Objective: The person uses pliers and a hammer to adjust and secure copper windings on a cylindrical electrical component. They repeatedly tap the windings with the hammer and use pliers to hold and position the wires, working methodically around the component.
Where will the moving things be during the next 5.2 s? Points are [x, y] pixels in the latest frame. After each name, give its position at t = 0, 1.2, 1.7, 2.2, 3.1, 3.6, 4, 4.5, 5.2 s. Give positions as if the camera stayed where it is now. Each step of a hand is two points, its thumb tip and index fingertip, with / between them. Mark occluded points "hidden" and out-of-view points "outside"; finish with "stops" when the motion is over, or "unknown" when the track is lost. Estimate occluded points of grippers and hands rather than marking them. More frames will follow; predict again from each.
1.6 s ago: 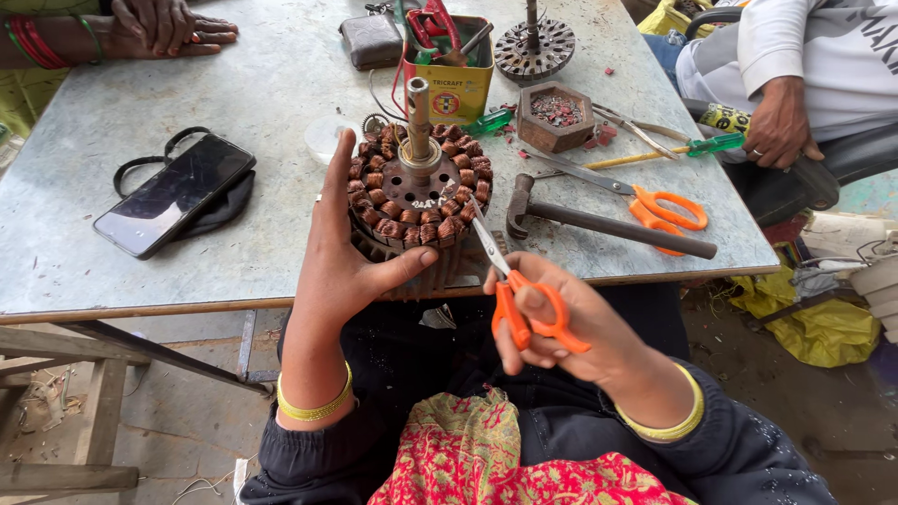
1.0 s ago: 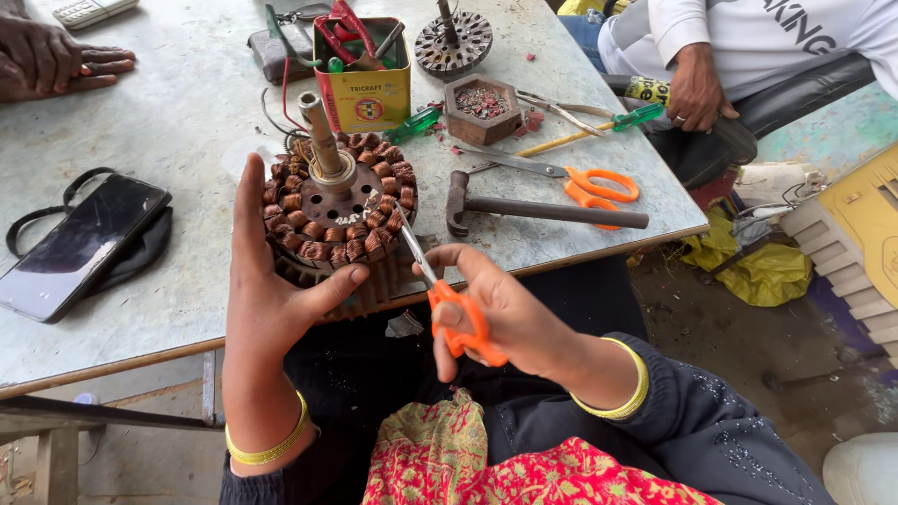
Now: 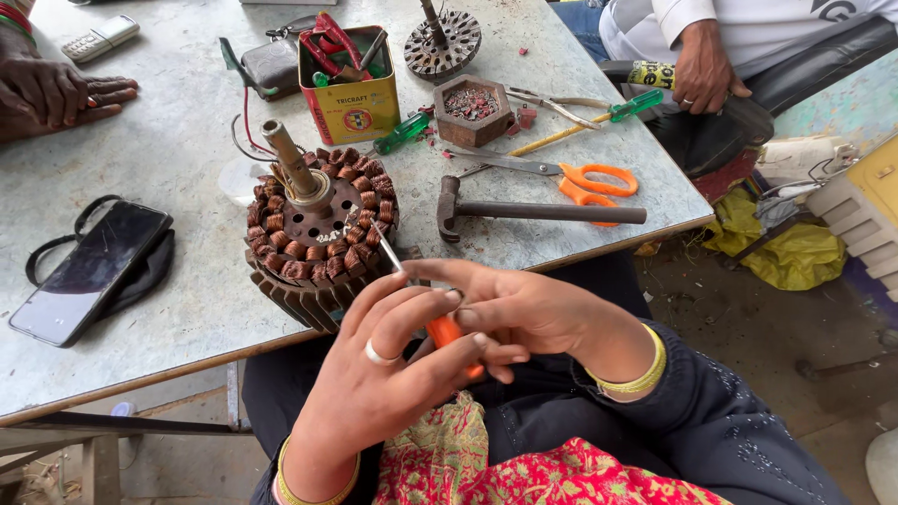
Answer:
small orange-handled scissors: [435, 320] [383, 323] [383, 333] [373, 333] [346, 343] [354, 345] [340, 344] [301, 340] [335, 341]
left hand: [481, 370]/[479, 339] [421, 379]/[399, 377] [442, 391]/[430, 411] [422, 393]/[399, 420] [405, 402]/[328, 425] [405, 409]/[374, 408] [368, 411]/[334, 408] [287, 415]/[256, 408] [348, 406]/[333, 413]
right hand: [462, 315]/[407, 271] [405, 293]/[403, 269] [397, 325]/[393, 298] [397, 324]/[393, 298] [373, 349]/[360, 319] [374, 339]/[363, 311] [370, 344]/[360, 314] [362, 346]/[342, 316] [361, 348]/[347, 317]

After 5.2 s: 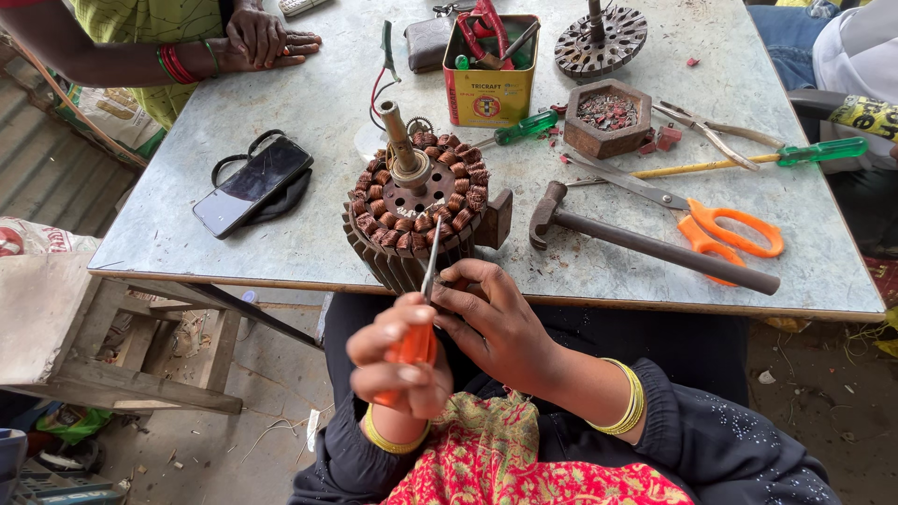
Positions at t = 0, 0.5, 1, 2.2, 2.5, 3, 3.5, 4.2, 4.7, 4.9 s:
small orange-handled scissors: [421, 306] [413, 301] [406, 302] [404, 301] [405, 300] [403, 295] [402, 291] [400, 295] [399, 292] [395, 289]
claw hammer: [641, 245] [641, 245] [641, 245] [543, 222] [523, 233] [545, 212] [639, 137] [566, 183] [667, 123] [547, 216]
left hand: [416, 365]/[402, 365] [376, 412]/[383, 361] [343, 423]/[382, 361] [340, 403]/[383, 359] [345, 401]/[388, 358] [332, 397]/[380, 356] [331, 391]/[384, 351] [317, 386]/[376, 351] [314, 389]/[374, 356] [307, 384]/[368, 352]
right hand: [442, 320]/[437, 288] [442, 321]/[432, 289] [586, 265]/[589, 221] [558, 250]/[546, 227] [547, 272]/[525, 244] [556, 255]/[532, 202] [607, 208]/[600, 152] [586, 218]/[544, 166] [590, 180]/[601, 90] [568, 258]/[543, 204]

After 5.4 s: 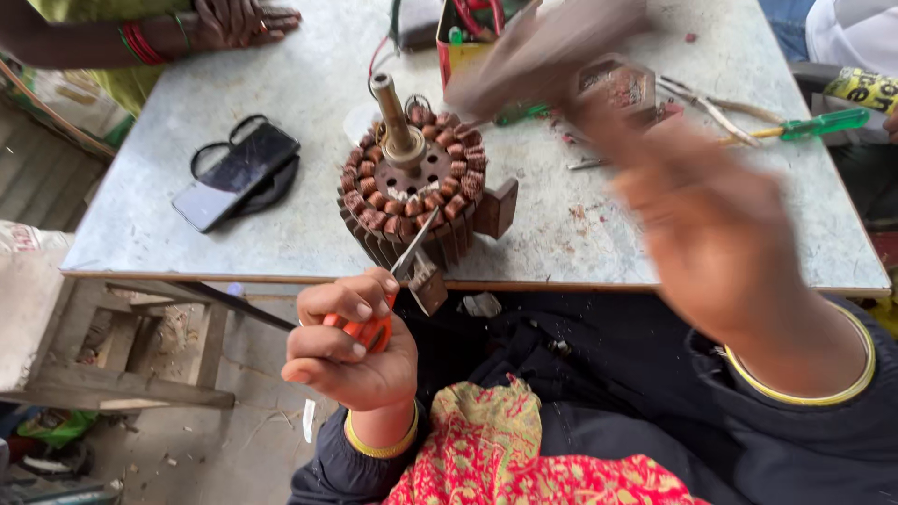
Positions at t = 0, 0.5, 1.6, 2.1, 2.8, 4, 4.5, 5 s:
small orange-handled scissors: [389, 281] [385, 275] [369, 281] [383, 307] [489, 321] [670, 237] stops
claw hammer: [610, 129] [606, 134] [554, 208] [617, 231] [631, 238] stops
large orange-handled scissors: [665, 193] [665, 193] [665, 193] [665, 193] [665, 193] [690, 183] [840, 152] [792, 177]
left hand: [287, 377]/[350, 344] [280, 361]/[343, 337] [256, 324]/[317, 326] [292, 421]/[355, 380] [524, 503]/[542, 439] [591, 346]/[604, 298] [588, 347]/[598, 295] [602, 321]/[621, 271]
right hand: [603, 190]/[578, 123] [584, 195]/[578, 110] [563, 241]/[551, 206] [591, 238]/[584, 205] [522, 380]/[495, 333] [705, 208]/[720, 180] [842, 188]/[855, 173] [796, 199]/[821, 182]

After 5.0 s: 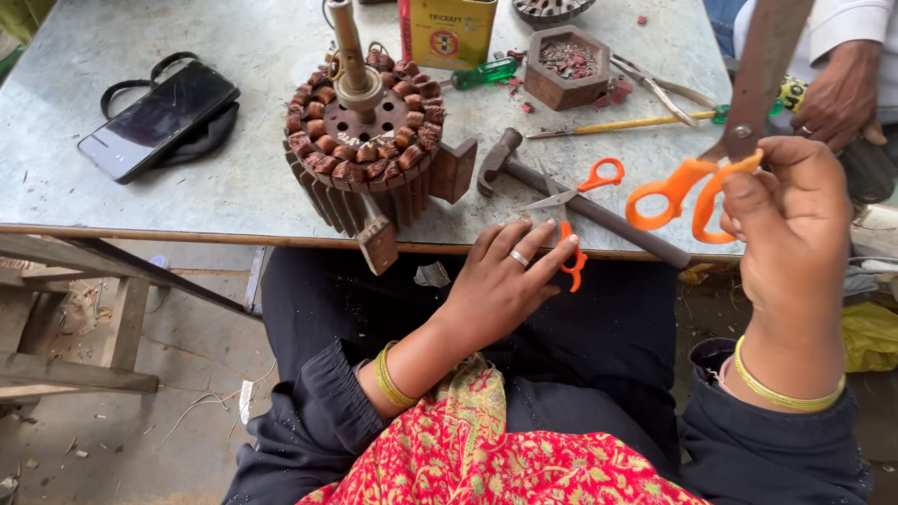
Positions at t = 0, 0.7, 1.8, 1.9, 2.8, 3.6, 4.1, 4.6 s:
large orange-handled scissors: [737, 144] [641, 230] [458, 347] [459, 345] [456, 320] [456, 310] [451, 314] [467, 293]
left hand: [552, 289]/[573, 239] [602, 331]/[600, 281] [479, 495]/[463, 503] [484, 496]/[464, 501] [491, 487]/[445, 475] [481, 444]/[465, 469] [484, 467]/[489, 460] [447, 462]/[463, 450]
right hand: [734, 171]/[755, 157] [662, 250]/[641, 224] [470, 354]/[450, 356] [470, 350]/[450, 354] [473, 334]/[453, 335] [467, 329]/[439, 320] [443, 330]/[411, 323] [432, 317]/[409, 321]

